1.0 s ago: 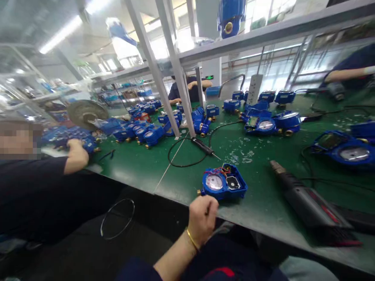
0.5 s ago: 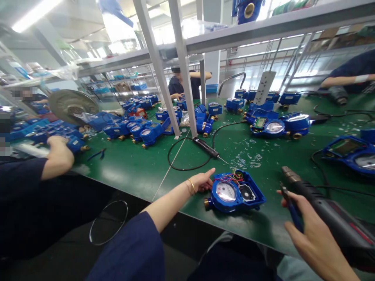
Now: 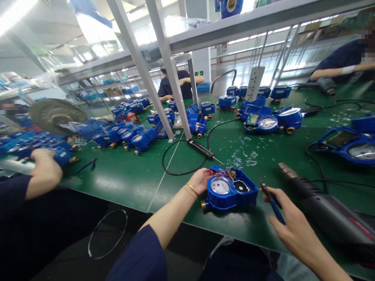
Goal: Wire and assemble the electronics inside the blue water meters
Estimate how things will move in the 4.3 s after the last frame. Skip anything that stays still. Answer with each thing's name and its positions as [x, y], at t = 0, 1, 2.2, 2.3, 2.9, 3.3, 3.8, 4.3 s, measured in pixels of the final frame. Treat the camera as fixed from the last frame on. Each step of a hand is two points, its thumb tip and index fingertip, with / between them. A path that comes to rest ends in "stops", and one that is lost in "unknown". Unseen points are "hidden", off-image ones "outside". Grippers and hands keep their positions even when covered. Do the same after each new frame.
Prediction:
open blue water meter: [235, 201] [244, 213] stops
blue wired electronics module: hidden [228, 162] [235, 165] [235, 164] [235, 163] [236, 166] stops
blue-handled cutting pliers: [272, 202] [285, 226] [252, 180] [252, 180] [254, 180] [256, 180] [257, 180] hidden
right hand: [271, 210]/[261, 192] [293, 232]/[269, 207] [266, 182]/[249, 171] [265, 182]/[249, 171] [263, 179]/[248, 168] [261, 179]/[244, 172] [260, 182]/[245, 166] [264, 180]/[247, 171]

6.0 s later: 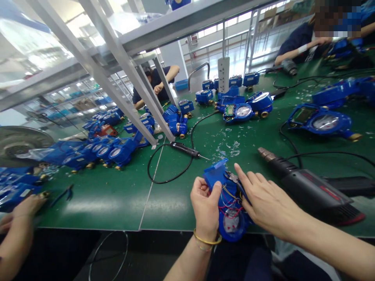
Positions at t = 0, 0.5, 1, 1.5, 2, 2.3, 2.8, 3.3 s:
right hand: [246, 192]/[236, 166] [244, 195]/[238, 170] [245, 199]/[235, 176] [249, 195]/[243, 181] [247, 198]/[239, 179] [246, 197]/[237, 178] [246, 195]/[236, 180] [249, 191]/[235, 172]

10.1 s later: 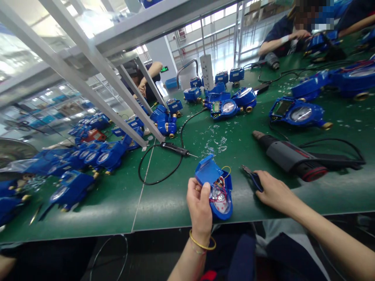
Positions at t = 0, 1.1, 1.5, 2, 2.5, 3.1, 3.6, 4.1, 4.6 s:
blue-handled cutting pliers: [253, 178] [237, 175] [237, 175] [234, 174] [238, 176] [237, 173] [247, 174] [241, 179] [235, 180]
left hand: [206, 182]/[206, 183] [211, 184]/[210, 179] [210, 184]/[210, 179] [214, 188]/[213, 183] [210, 183]/[209, 181] [210, 183]/[208, 181] [209, 183]/[207, 181] [209, 183]/[206, 180] [212, 185]/[208, 181]
right hand: [259, 187]/[254, 174] [247, 182]/[231, 165] [248, 178]/[233, 166] [249, 182]/[236, 175] [251, 183]/[240, 172] [257, 180]/[242, 172] [249, 182]/[241, 174] [252, 189]/[240, 178] [246, 192]/[237, 186]

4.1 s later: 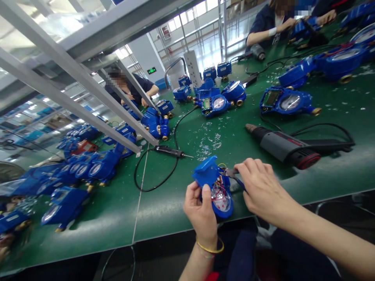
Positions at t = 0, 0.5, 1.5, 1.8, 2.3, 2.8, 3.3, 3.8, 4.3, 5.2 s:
open blue water meter: [221, 197] [221, 197] [221, 197] [221, 197] [221, 197] [221, 197] [221, 197] [221, 197] [218, 206] [218, 204]
blue wired electronics module: [206, 172] [207, 173] [207, 173] [208, 171] [204, 166] [204, 165] [194, 172] [194, 177] [196, 187] [189, 203]
blue-handled cutting pliers: [236, 177] [230, 179] [227, 178] [239, 174] [251, 158] [220, 166] [217, 165] [213, 168] [219, 173] [218, 178]
left hand: [204, 185]/[202, 182] [208, 186]/[204, 183] [211, 187]/[207, 183] [206, 183]/[204, 181] [201, 177]/[201, 177] [198, 172]/[203, 175] [198, 181]/[187, 176] [187, 175]/[178, 176] [190, 181]/[178, 188] [184, 196]/[175, 223]
right hand: [249, 185]/[236, 175] [244, 189]/[234, 184] [240, 188]/[232, 185] [247, 183]/[237, 176] [259, 164]/[254, 163] [210, 176]/[207, 164] [207, 178]/[202, 171] [208, 183]/[203, 178] [211, 189]/[209, 184] [213, 203]/[215, 190]

